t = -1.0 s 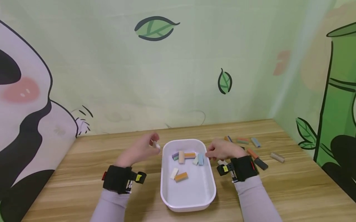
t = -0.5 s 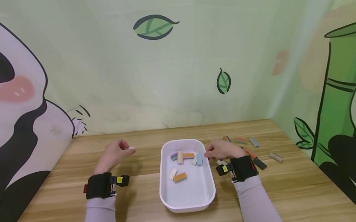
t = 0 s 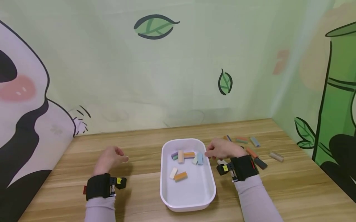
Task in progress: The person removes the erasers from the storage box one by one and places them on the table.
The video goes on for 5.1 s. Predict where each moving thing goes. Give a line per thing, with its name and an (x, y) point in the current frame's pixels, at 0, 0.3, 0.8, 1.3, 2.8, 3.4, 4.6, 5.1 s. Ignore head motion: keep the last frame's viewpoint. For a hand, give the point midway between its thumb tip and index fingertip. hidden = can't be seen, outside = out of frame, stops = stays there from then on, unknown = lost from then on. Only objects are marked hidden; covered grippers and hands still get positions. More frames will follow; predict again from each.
left hand: (127, 154) (129, 158) (130, 160) (131, 161) (174, 158) (177, 163) (181, 174) unknown

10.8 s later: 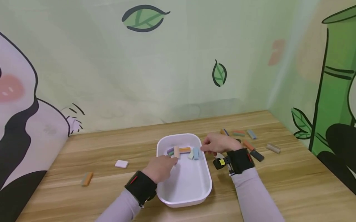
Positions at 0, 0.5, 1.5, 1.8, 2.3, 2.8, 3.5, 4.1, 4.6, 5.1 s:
narrow cream eraser: hidden hidden (138, 157) (132, 162) (132, 165) stops
left hand: (172, 162) (171, 164) (141, 155) (134, 159) (135, 161) (136, 163) (137, 157) (154, 149) (175, 147) (175, 148)

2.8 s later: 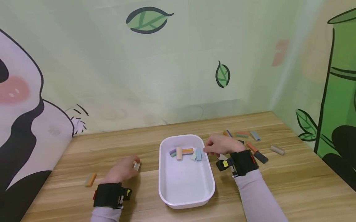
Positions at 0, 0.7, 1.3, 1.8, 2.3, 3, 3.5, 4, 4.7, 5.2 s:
beige eraser: (179, 153) (179, 153) (179, 153) (179, 153) (178, 155) (178, 159) (179, 152) (154, 144) (109, 162) (106, 168)
left hand: (139, 164) (140, 157) (157, 150) (178, 148) (178, 149) (175, 151) (175, 148) (152, 143) (112, 159) (109, 167)

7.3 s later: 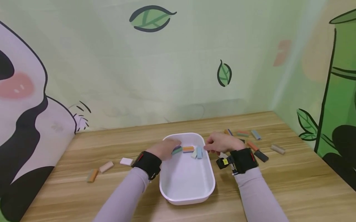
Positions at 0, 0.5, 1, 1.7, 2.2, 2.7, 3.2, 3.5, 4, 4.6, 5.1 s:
purple and green eraser: (177, 150) (176, 152) (176, 149) (135, 149) (112, 165) (118, 170) (119, 172) (121, 173) (122, 175) (118, 177) (118, 177)
left hand: (174, 146) (174, 149) (176, 148) (141, 147) (119, 162) (123, 167) (125, 169) (125, 169) (125, 167) (126, 164) (142, 152)

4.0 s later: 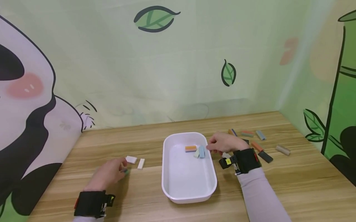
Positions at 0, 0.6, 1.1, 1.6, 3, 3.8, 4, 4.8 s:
orange and purple eraser: (191, 149) (191, 149) (191, 149) (191, 149) (133, 142) (102, 155) (102, 156) (101, 160)
left hand: (129, 165) (130, 162) (146, 150) (181, 138) (139, 141) (110, 153) (113, 150) (190, 140)

